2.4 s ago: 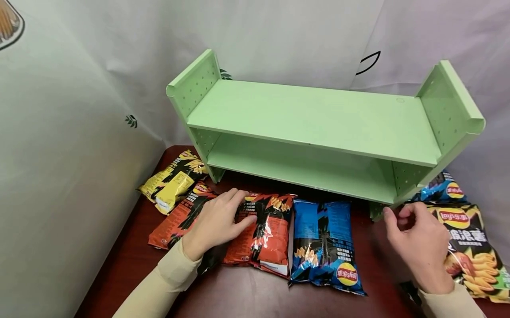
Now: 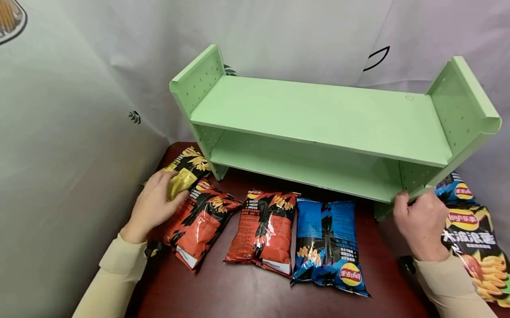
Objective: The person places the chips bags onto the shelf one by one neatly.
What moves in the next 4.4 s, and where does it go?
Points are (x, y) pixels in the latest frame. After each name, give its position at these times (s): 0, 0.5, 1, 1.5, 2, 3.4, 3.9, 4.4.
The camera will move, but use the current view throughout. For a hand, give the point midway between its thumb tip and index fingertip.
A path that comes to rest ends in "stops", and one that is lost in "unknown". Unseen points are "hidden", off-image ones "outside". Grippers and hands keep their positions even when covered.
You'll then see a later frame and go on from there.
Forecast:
red and black chips bag: (197, 223) (197, 223) (197, 223) (200, 217) (205, 214) hidden (208, 216) (208, 217)
left hand: (177, 183) (206, 216) (208, 223) (202, 215) (197, 210) unknown

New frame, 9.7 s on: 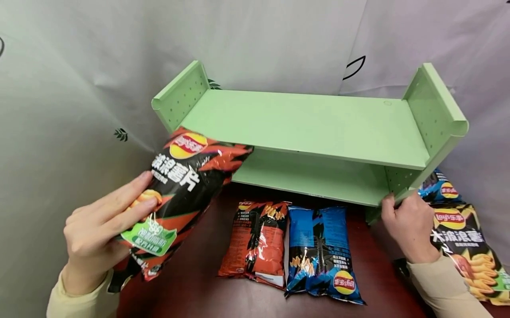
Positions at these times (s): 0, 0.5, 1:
red and black chips bag: (177, 196) (196, 129) (219, 102)
left hand: (147, 217) (177, 142) (197, 106)

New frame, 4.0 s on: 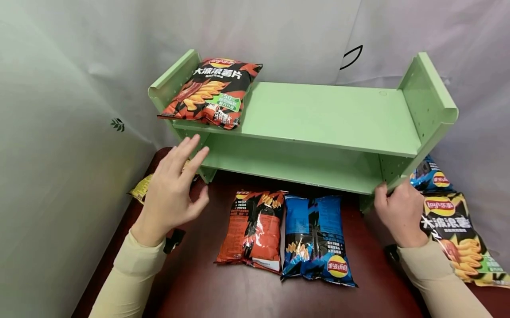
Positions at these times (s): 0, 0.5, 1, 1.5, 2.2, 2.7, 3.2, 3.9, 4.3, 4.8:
red and black chips bag: (252, 229) (252, 229) (252, 229) (252, 229) (253, 228) (254, 226) (254, 227) (244, 222) (237, 227) (228, 224)
left hand: (200, 167) (240, 225) (263, 255) (263, 251) (260, 243) (255, 239) (245, 239) (222, 220) (209, 223) (204, 223)

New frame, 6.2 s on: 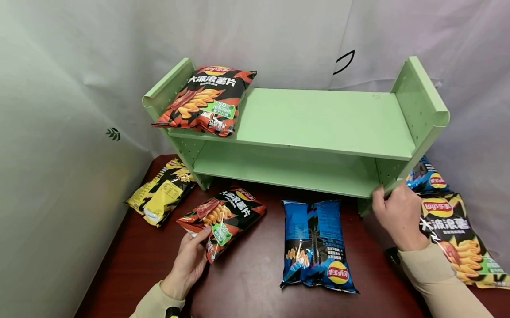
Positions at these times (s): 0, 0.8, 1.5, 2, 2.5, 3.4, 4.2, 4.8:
red and black chips bag: (222, 219) (227, 225) (231, 226) (231, 227) (231, 227) (233, 226) (232, 226) (233, 234)
left hand: (204, 224) (200, 227) (216, 247) (217, 247) (218, 250) (226, 241) stops
right hand: (388, 181) (388, 182) (387, 181) (387, 182) (387, 185) (386, 190) stops

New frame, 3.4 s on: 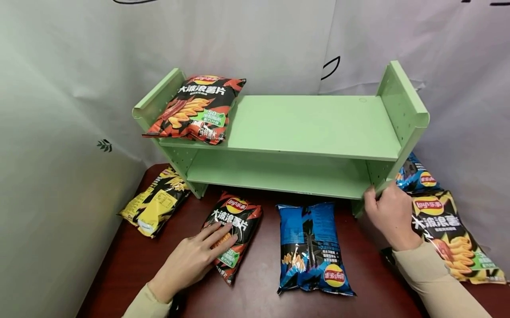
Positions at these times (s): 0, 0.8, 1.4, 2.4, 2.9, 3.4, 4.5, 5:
red and black chips bag: (228, 232) (226, 233) (227, 241) (229, 242) (243, 204) (270, 147) (269, 109) (270, 112)
left hand: (222, 248) (218, 244) (218, 247) (207, 252) (222, 226) (258, 160) (275, 108) (287, 123)

